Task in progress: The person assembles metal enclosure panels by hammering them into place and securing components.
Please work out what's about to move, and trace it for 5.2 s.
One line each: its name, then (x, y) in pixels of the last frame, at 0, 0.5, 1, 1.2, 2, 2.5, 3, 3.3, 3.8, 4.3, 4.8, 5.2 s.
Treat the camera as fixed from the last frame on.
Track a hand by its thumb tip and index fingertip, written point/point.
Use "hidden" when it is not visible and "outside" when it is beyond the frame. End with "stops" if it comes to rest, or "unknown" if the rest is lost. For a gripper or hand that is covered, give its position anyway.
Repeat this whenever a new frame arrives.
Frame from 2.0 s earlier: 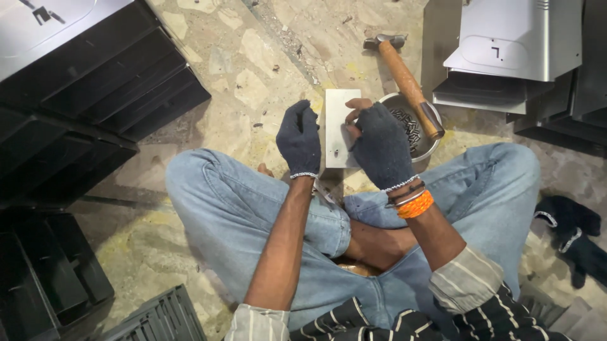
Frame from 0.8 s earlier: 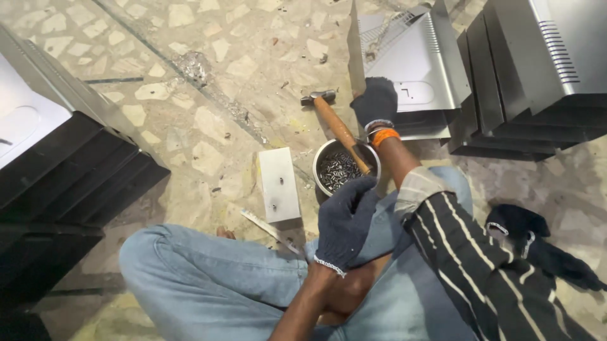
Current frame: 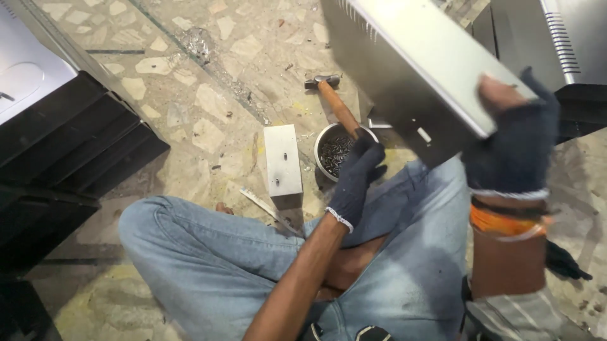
silver vented enclosure panel: (427, 66) (349, 82) (278, 85) (277, 95) (278, 115) (279, 116) (281, 113) (281, 114) (278, 114) stops
left hand: (376, 147)/(379, 137) (295, 150)/(298, 127) (227, 151)/(221, 135) (220, 146)/(219, 120) (240, 164)/(238, 139) (242, 164)/(238, 139) (244, 162)/(243, 138) stops
right hand: (465, 106)/(477, 93) (493, 109)/(454, 90) (393, 145)/(372, 107) (356, 151)/(364, 114) (338, 182)/(347, 155) (338, 182)/(346, 154) (340, 181)/(349, 156) (339, 180)/(348, 155) (337, 173)/(345, 150) (338, 181)/(346, 158) stops

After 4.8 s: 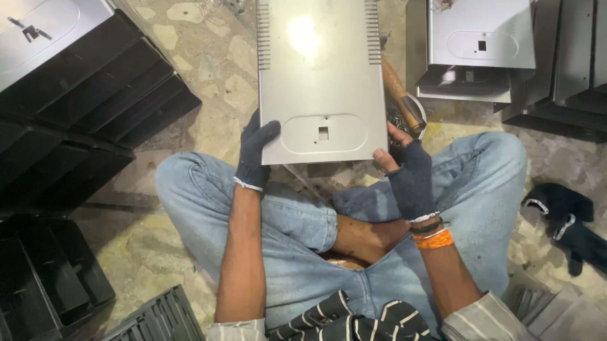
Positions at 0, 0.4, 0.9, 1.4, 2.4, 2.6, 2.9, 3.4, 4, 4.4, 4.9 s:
wooden-handled hammer: (396, 91) (396, 91) (394, 82) (411, 55) (379, 139) (487, 115) (366, 157) (353, 185) (357, 180) (452, 136) (492, 135)
right hand: (376, 151)/(387, 126) (378, 149)/(387, 126) (395, 115)/(404, 102) (399, 124)/(405, 115) (368, 177)/(391, 156) (372, 185)/(390, 167) (364, 170)/(387, 163) (364, 193)/(384, 167) (357, 193)/(374, 183) (393, 170)/(398, 161) (416, 156)/(428, 145)

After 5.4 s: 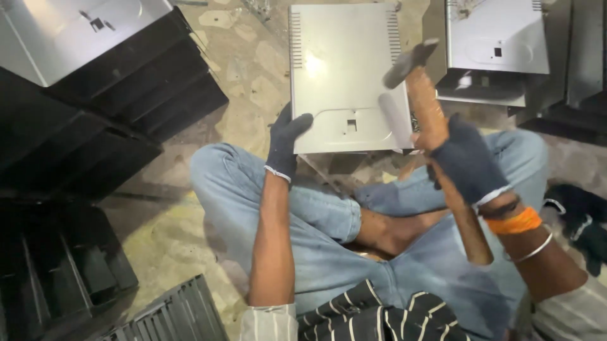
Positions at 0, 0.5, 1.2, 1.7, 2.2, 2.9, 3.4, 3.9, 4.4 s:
wooden-handled hammer: (434, 133) (419, 75) (427, 75) (434, 75) stops
silver vented enclosure panel: (349, 76) (352, 70) (333, 22) outside outside outside stops
rectangular metal block: hidden hidden hidden (320, 99) (320, 99) (320, 99) (356, 114) (367, 110) (372, 106)
left hand: (308, 117)/(308, 99) (308, 115)/(308, 97) (288, 97)/(269, 61) outside outside (295, 70)/(285, 55) (323, 118)/(327, 106) (334, 119)/(337, 103) (333, 120)/(339, 99)
right hand: (414, 135)/(425, 143) (420, 102)/(427, 92) (381, 90)/(389, 62) outside outside (381, 47)/(384, 42) (404, 134)/(409, 122) (348, 164)/(371, 112) (360, 161)/(366, 137)

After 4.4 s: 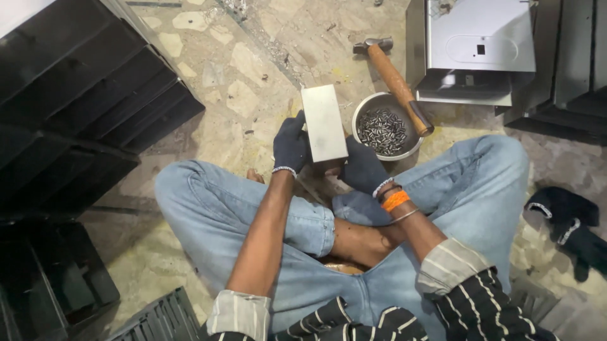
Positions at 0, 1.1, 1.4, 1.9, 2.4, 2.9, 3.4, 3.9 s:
right hand: (327, 173)/(332, 149) (373, 136)/(372, 133) (372, 135)/(372, 133) (342, 122)/(345, 125) (326, 136)/(332, 136) (321, 152)/(312, 144) (326, 144)/(335, 136) (330, 125)/(334, 122)

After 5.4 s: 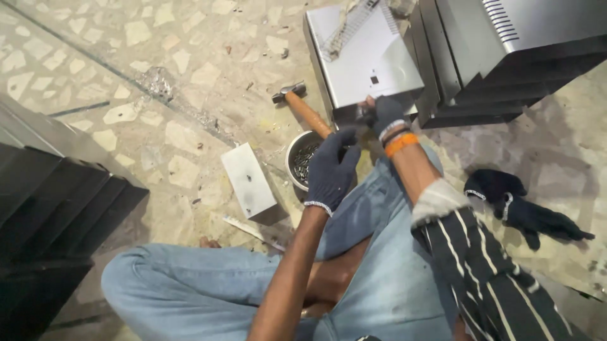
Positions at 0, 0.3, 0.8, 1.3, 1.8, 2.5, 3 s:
silver vented enclosure panel: (362, 55) (376, 63) outside (295, 46) (214, 87) (224, 146) (223, 148)
left hand: (356, 146)/(352, 131) (350, 135)/(345, 124) (332, 134)/(328, 122) (282, 104)/(293, 96) (191, 142)/(192, 118) (214, 195)/(211, 176) (213, 197)/(209, 177)
right hand: (371, 95)/(365, 101) (381, 99)/(373, 94) (368, 50)/(371, 40) (327, 117)/(324, 85) (345, 103)/(324, 85) (305, 185)/(309, 157) (303, 184)/(306, 157)

